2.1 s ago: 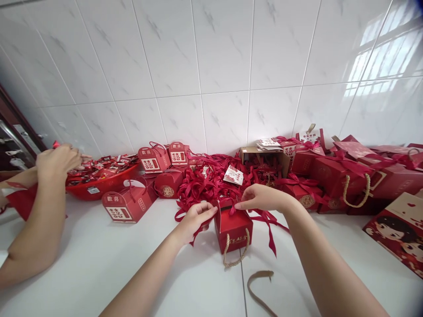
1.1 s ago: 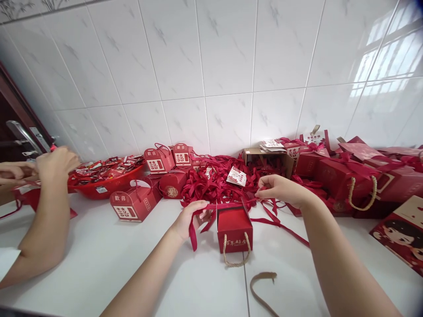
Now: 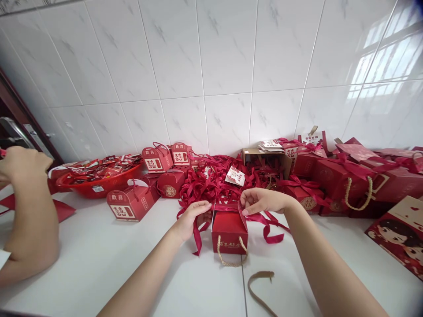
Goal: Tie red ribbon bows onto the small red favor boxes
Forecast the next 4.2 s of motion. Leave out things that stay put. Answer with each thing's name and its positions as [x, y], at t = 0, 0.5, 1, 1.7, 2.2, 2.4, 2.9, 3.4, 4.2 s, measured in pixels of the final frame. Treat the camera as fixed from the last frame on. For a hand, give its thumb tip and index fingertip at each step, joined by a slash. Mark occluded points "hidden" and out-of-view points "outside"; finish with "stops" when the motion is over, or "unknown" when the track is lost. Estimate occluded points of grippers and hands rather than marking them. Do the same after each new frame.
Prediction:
red satin ribbon: [228, 207] [227, 208] [228, 207] [230, 210] [229, 215] [228, 216] [227, 207] [242, 204] [226, 188]
left hand: [213, 207]/[208, 211] [211, 204]/[200, 213] [208, 203]/[197, 212] [220, 213]/[202, 219] [216, 216]/[200, 220] [211, 215]/[196, 225] [187, 191]/[184, 196] [184, 169]/[201, 169] [223, 164]/[215, 151]
right hand: [243, 216]/[245, 208] [249, 226]/[244, 210] [247, 214]/[246, 205] [243, 216]/[255, 219] [245, 221]/[255, 225] [249, 223]/[256, 226] [273, 205]/[284, 222] [295, 176]/[279, 172] [248, 155]/[249, 148]

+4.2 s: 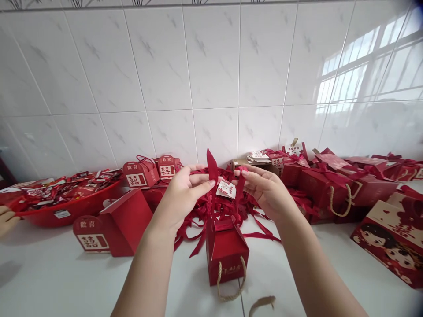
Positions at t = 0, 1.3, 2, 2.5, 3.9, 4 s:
red favor box with rope handles: [227, 252] [233, 268] [228, 268] [227, 270] [231, 268] [233, 267]
red satin ribbon: [221, 207] [230, 221] [230, 189] [221, 197] [228, 236] [229, 237]
left hand: [218, 181]/[208, 167] [209, 167]/[210, 169] [231, 181]/[229, 193] [224, 188]/[226, 175] [212, 248]/[210, 244] [219, 247]/[214, 242]
right hand: [243, 171]/[241, 163] [254, 167]/[255, 165] [231, 188]/[222, 184] [232, 189]/[227, 194] [246, 222]/[249, 231] [239, 229]/[247, 237]

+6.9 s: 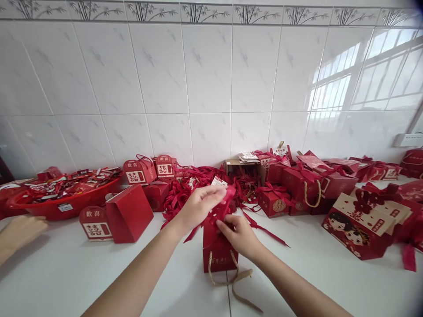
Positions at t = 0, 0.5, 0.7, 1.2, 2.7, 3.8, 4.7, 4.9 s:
red favor box with rope handles: [220, 247] [221, 248] [221, 250] [222, 255] [225, 268] [224, 269] [227, 269] [228, 267]
red satin ribbon: [222, 210] [218, 219] [218, 221] [220, 223] [225, 246] stops
left hand: [225, 191]/[229, 199] [216, 220]/[215, 224] [214, 227]/[214, 228] [217, 222]/[216, 223] [212, 236]/[221, 239] [226, 235]/[215, 242] [229, 246]/[224, 244] [228, 236]/[223, 241]
right hand: [218, 221]/[220, 234] [222, 217]/[227, 214] [221, 220]/[219, 222] [219, 223]/[219, 236] [235, 246]/[216, 250] [236, 242]/[226, 250] [237, 232]/[238, 223] [236, 235]/[239, 238]

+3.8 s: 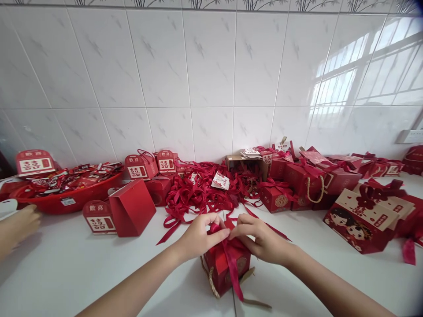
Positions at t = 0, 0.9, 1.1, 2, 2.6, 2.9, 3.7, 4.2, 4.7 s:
red favor box with rope handles: [227, 262] [230, 261] [230, 260] [230, 261] [231, 262] [234, 256] [318, 220] stops
red satin ribbon: [226, 239] [230, 239] [228, 238] [228, 235] [229, 236] [230, 232] [323, 203] stops
white and red printed card: [221, 181] [221, 181] [221, 181] [221, 181] [221, 181] [221, 181] [221, 181] [221, 181] [234, 161]
left hand: [229, 229]/[219, 235] [233, 240]/[228, 238] [232, 230]/[227, 235] [234, 232]/[226, 238] [233, 235]/[221, 236] [218, 217]/[217, 208] [223, 239]/[222, 220] [204, 206]/[209, 195] [193, 217]/[189, 218]
right hand: [240, 236]/[230, 244] [241, 227]/[241, 218] [239, 229]/[242, 232] [242, 220]/[246, 225] [256, 274]/[241, 219] [247, 280]/[237, 217] [266, 200]/[283, 178] [216, 193]/[216, 189] [240, 166]/[240, 161]

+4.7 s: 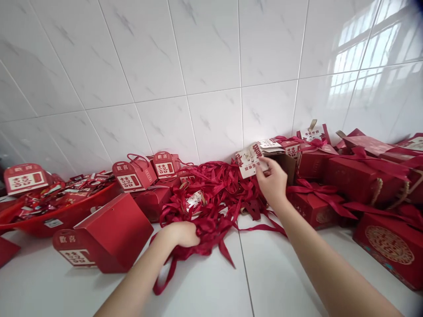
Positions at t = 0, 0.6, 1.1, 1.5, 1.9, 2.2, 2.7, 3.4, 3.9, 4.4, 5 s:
white and red printed card: [250, 160] [268, 123] [264, 140] [252, 167] [196, 193] [223, 181] [240, 166] [214, 189] [229, 179] [239, 173] [263, 159]
white and red printed card: [194, 201] [194, 200] [165, 177] hidden hidden [215, 190] [233, 175] hidden hidden hidden hidden
gold handle straps: hidden hidden [185, 184] [186, 187] [213, 204] [236, 184] [249, 175] [219, 192] [232, 180] [240, 174] [259, 165]
pile of red ribbons: [202, 210] [195, 228] stops
left hand: [198, 241]/[191, 243] [204, 202]/[195, 202] [181, 178]/[177, 178] [162, 173]/[154, 179] [193, 180]/[181, 192] [185, 171]/[185, 177] [202, 205]/[199, 211] [184, 172]/[184, 172] [186, 200]/[188, 191] [196, 178]/[201, 177] [215, 184]/[214, 162]
right hand: [258, 166]/[257, 158] [290, 140]/[291, 120] [286, 151]/[305, 117] [269, 159]/[269, 139] [215, 189]/[207, 178] [232, 175]/[244, 154] [248, 165]/[242, 163] [220, 190]/[221, 186] [233, 179]/[230, 174] [239, 172]/[234, 169] [254, 158]/[256, 163]

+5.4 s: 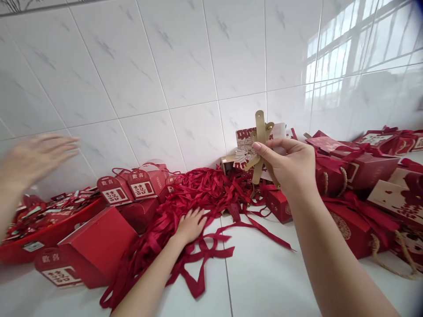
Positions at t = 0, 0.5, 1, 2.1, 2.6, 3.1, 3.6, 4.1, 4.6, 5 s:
white and red printed card: [258, 145] [258, 146] [253, 150] [207, 169] [188, 171] [193, 170] [200, 172] [206, 165] [221, 168] [244, 186]
gold handle straps: [260, 148] [260, 148] [255, 151] [200, 165] [198, 174] [205, 174] [222, 172] [227, 178] [242, 171] [254, 182]
pile of red ribbons: [182, 216] [182, 216] [146, 248] stops
left hand: [206, 219]/[207, 211] [216, 219]/[225, 211] [220, 206]/[219, 201] [199, 178]/[198, 157] [156, 207]/[156, 155] [183, 209]/[166, 148] [209, 196]/[195, 152] [215, 185]/[220, 171] [220, 188]/[215, 170] [228, 202]/[227, 202]
right hand: [254, 143]/[261, 147] [252, 144]/[258, 149] [248, 148]/[253, 151] [202, 178]/[194, 181] [187, 191]/[188, 180] [199, 188]/[200, 183] [208, 175]/[218, 162] [217, 166]/[221, 165] [231, 156]/[226, 164] [251, 173]/[243, 181]

